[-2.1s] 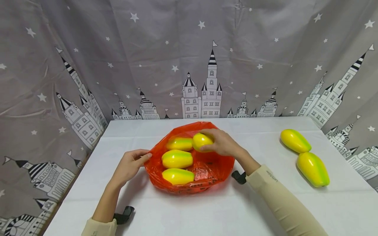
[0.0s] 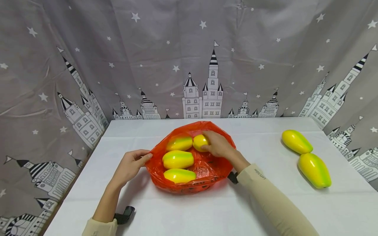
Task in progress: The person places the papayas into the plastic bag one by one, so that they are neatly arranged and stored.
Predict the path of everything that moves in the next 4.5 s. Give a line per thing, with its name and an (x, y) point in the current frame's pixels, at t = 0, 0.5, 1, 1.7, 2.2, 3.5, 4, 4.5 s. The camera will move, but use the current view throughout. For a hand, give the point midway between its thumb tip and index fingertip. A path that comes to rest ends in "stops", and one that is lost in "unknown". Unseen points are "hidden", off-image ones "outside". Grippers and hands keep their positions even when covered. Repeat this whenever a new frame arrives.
right hand: (194, 139) (196, 139) (195, 139) (191, 140) (198, 143) (233, 152) (256, 153) (276, 153)

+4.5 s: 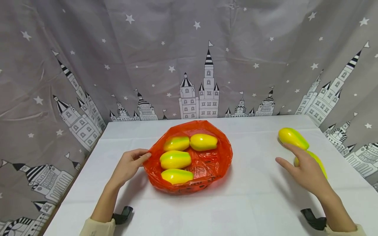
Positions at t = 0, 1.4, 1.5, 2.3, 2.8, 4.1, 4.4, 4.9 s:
yellow-green papaya: (312, 167) (308, 167) (308, 167) (304, 169) (303, 169) (304, 170) (304, 170) (303, 167)
right hand: (272, 151) (293, 156) (294, 156) (287, 159) (288, 160) (289, 161) (290, 161) (290, 158)

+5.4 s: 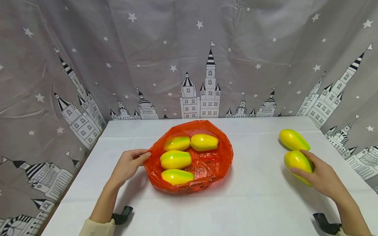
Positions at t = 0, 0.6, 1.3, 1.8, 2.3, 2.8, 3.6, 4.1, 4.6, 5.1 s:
yellow-green papaya: (301, 167) (292, 165) (280, 168) (272, 170) (264, 168) (254, 164) (236, 155) (229, 153) (219, 150) (206, 151)
right hand: (287, 159) (278, 159) (266, 161) (258, 165) (250, 163) (240, 160) (222, 154) (216, 150) (206, 149) (195, 149)

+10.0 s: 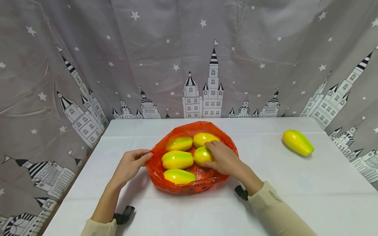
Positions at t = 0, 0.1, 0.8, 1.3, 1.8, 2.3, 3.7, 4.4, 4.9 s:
right hand: (196, 154) (195, 153) (202, 151) (211, 153) (228, 155) (240, 156) (278, 142) (282, 133) (284, 133)

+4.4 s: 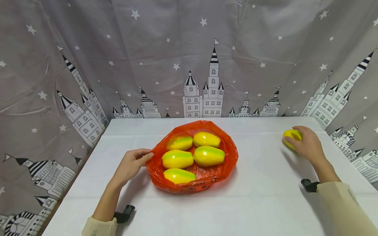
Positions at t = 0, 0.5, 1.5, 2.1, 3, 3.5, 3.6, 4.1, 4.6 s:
yellow-green papaya: (297, 141) (296, 141) (294, 141) (295, 141) (297, 141) (292, 140) (291, 140) (286, 147) (281, 151)
right hand: (282, 132) (285, 132) (281, 135) (281, 136) (286, 138) (283, 137) (281, 137) (276, 141) (271, 147)

